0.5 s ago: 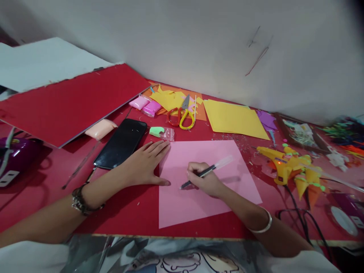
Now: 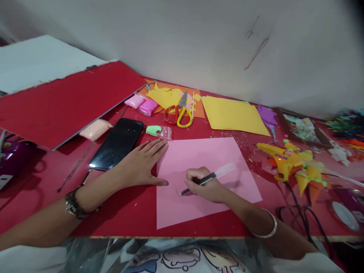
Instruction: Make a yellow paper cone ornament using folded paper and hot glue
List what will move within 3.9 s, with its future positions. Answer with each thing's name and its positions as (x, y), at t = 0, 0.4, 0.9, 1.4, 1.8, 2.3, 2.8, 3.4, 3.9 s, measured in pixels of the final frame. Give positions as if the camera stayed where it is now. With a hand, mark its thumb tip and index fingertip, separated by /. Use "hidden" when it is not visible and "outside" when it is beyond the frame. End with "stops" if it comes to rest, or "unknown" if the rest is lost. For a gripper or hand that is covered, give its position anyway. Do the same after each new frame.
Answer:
black pen with translucent cap: (207, 179) (219, 187) (250, 182) (207, 171) (203, 170) (202, 174) (201, 158) (226, 158) (213, 171)
right hand: (185, 182)/(195, 187) (197, 190)/(208, 196) (226, 178)/(229, 187) (190, 170)/(187, 167) (188, 175)/(186, 174) (190, 184)/(186, 184) (186, 159)/(183, 159) (210, 150)/(208, 149) (199, 164)/(194, 159)

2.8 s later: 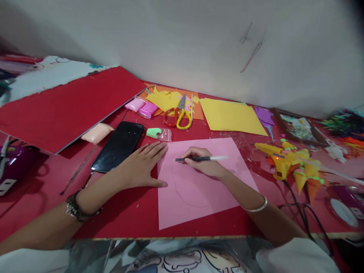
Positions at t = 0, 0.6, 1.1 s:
black pen with translucent cap: (201, 159) (225, 158) (213, 171)
right hand: (186, 160)/(183, 160) (209, 151)/(207, 150) (199, 165)/(194, 160)

